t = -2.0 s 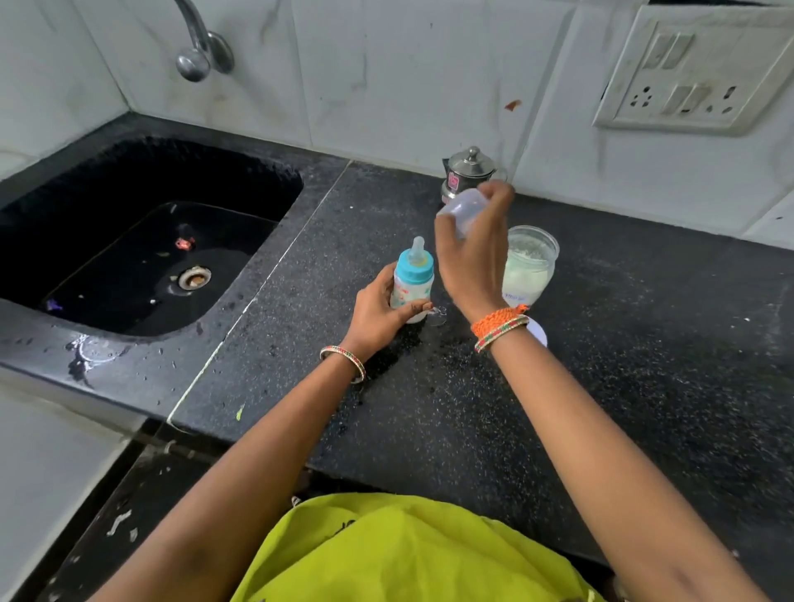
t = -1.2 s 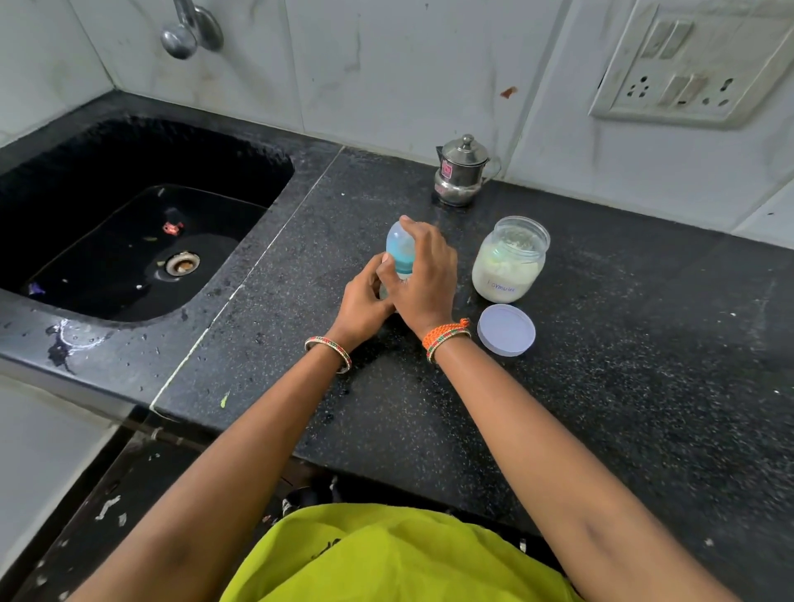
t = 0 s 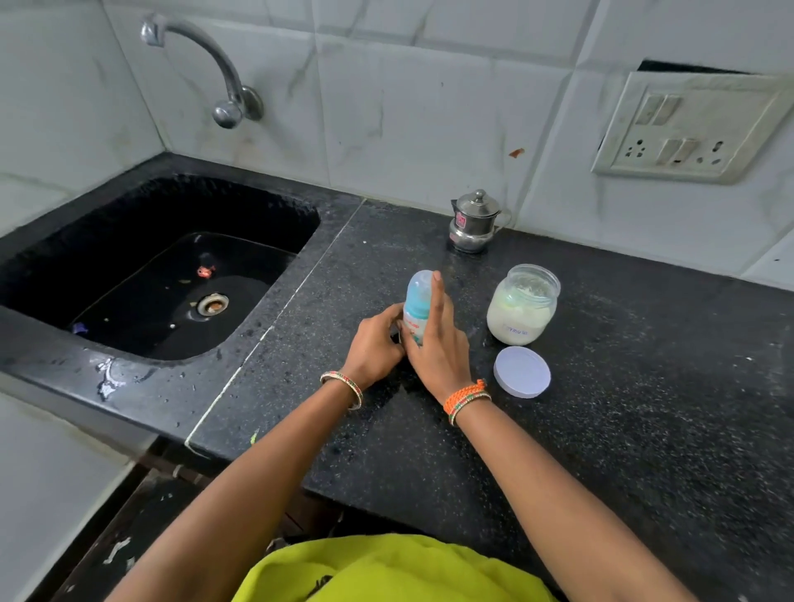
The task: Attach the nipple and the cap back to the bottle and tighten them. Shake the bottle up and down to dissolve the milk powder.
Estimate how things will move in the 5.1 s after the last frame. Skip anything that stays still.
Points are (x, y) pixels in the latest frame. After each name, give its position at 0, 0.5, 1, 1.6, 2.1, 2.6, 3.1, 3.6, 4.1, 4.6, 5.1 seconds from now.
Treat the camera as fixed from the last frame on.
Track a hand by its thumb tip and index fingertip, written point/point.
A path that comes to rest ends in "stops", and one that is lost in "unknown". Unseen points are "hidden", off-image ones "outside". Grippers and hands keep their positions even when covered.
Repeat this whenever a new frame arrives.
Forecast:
baby bottle with teal collar: (417, 315) (431, 311) (395, 132) (412, 127) (513, 110) (467, 163) (441, 198) (418, 219) (433, 185) (476, 172) (484, 155)
clear bottle cap: (421, 288) (452, 277) (433, 66) (457, 64) (582, 105) (510, 113) (475, 145) (457, 173) (470, 121) (512, 111) (529, 89)
left hand: (407, 342)/(415, 310) (408, 329)/(409, 300) (363, 204)/(371, 187) (371, 124)/(411, 151) (387, 158)/(412, 165) (396, 199)/(408, 193) (409, 197)/(438, 233) (406, 196)/(428, 242) (418, 173)/(435, 197) (370, 177)/(400, 206) (409, 191)/(433, 218)
right hand: (401, 326)/(433, 272) (412, 309)/(465, 255) (379, 124)/(467, 36) (405, 124)/(467, 52) (530, 71)/(569, 96) (472, 111)/(498, 120) (432, 172)/(452, 156) (442, 141)/(436, 152) (443, 107)/(469, 129) (469, 141)/(503, 129) (464, 152)/(486, 118)

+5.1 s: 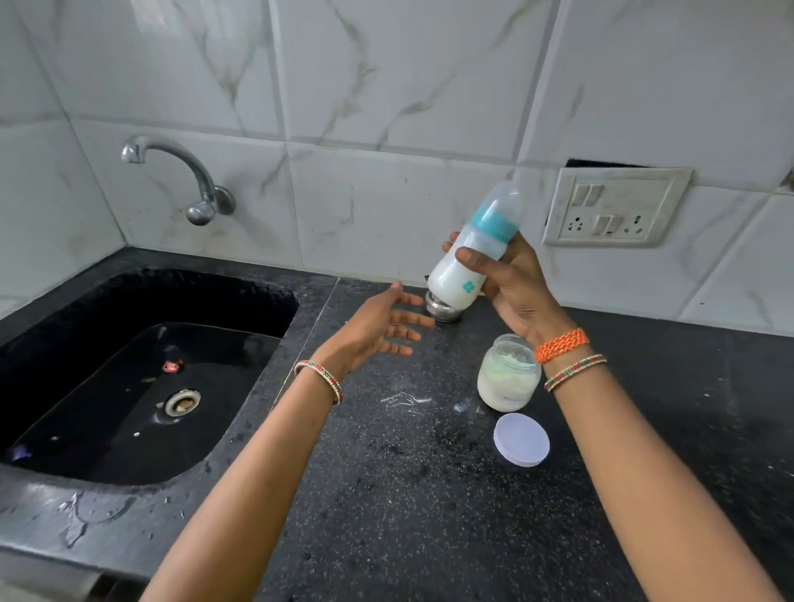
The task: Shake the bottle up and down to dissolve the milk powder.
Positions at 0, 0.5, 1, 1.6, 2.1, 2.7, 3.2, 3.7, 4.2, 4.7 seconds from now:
baby bottle with teal collar: (471, 257) (467, 254) (487, 238) (475, 227) (402, 292) (480, 270) (452, 279) (473, 237) (431, 235) (416, 302)
clear bottle cap: (504, 205) (498, 205) (536, 184) (546, 212) (417, 233) (541, 233) (500, 230) (555, 219) (431, 205) (455, 253)
left hand: (400, 285)/(424, 305) (399, 300)/(415, 307) (386, 315)/(391, 304) (396, 313)/(405, 305) (397, 311)/(426, 330) (356, 294)/(387, 303) (346, 306)/(389, 318) (334, 316)/(363, 317) (351, 321)/(371, 317) (341, 310)/(358, 307)
right hand: (455, 256)/(468, 226) (468, 233)/(463, 219) (499, 218)/(490, 198) (448, 228)/(457, 208) (387, 288)/(390, 270) (499, 232)/(509, 233) (462, 240)/(484, 235) (465, 224)/(512, 213) (398, 233)/(446, 188) (427, 258)/(437, 260)

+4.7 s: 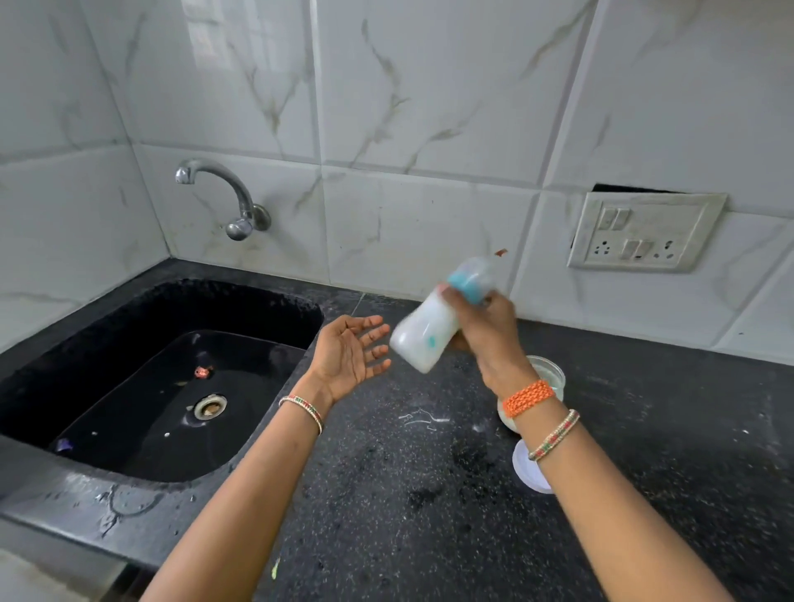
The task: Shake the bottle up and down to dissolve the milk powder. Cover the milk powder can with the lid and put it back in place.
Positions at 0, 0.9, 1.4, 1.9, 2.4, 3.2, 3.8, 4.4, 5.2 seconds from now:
baby bottle with teal collar: (438, 320) (429, 359) (423, 387) (426, 401) stops
clear bottle cap: (478, 274) (455, 319) (438, 356) (429, 368) stops
clear milk powder jar: (536, 387) (536, 387) (536, 387) (536, 387) (536, 387) (536, 387) (522, 412) (512, 426) (513, 425)
round lavender jar lid: (530, 467) (530, 467) (530, 467) (530, 467) (542, 460) (592, 394) (573, 390) (554, 400) (551, 402)
left hand: (365, 324)/(381, 323) (399, 376)/(404, 359) (408, 396)/(408, 383) (403, 414)/(409, 408) (455, 455)/(464, 451) (487, 438)/(488, 424) (516, 428)/(477, 378) (514, 435)/(493, 385) (516, 435)/(493, 389)
right hand: (450, 278)/(459, 280) (422, 347)/(437, 325) (406, 390)/(438, 363) (417, 419)/(441, 384) (513, 460)/(533, 429) (530, 372)/(552, 343) (512, 384)/(544, 380) (494, 418)/(492, 372) (488, 405)/(502, 374)

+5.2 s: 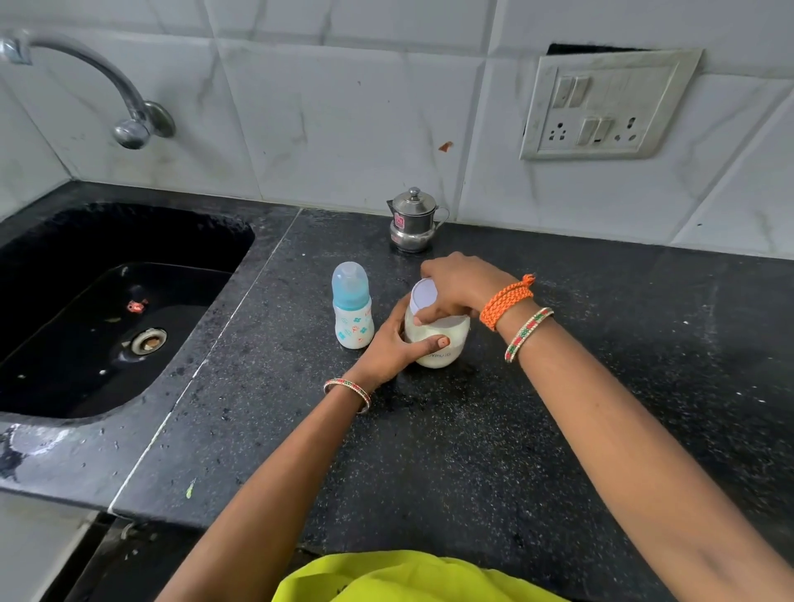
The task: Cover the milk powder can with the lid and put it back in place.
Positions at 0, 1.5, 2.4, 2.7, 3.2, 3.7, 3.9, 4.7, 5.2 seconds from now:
baby bottle with teal collar: (352, 314) (352, 314) (352, 314) (352, 314) (352, 314) (352, 314) (352, 314) (368, 311) (444, 291)
clear bottle cap: (350, 278) (350, 278) (350, 278) (350, 278) (350, 278) (350, 278) (350, 278) (365, 275) (451, 256)
clear milk powder jar: (438, 331) (436, 341) (432, 348) (439, 345) (477, 253) (476, 229) stops
round lavender jar lid: (427, 294) (435, 310) (431, 310) (440, 311) (479, 218) (478, 197) (478, 200) (486, 204) (486, 204)
left hand: (445, 342)/(426, 297) (448, 361)/(429, 294) (444, 361)/(438, 297) (428, 351)/(411, 292) (365, 193)/(385, 184) (378, 194)/(393, 191) (373, 206)/(387, 204) (328, 310)/(339, 303) (384, 302)/(392, 294)
right hand: (410, 313)/(431, 280) (435, 343)/(398, 291) (410, 321)/(415, 284) (430, 335)/(419, 285) (464, 234)/(477, 205) (460, 210)/(482, 198) (458, 214)/(485, 194) (359, 327)/(369, 290) (436, 300)/(448, 264)

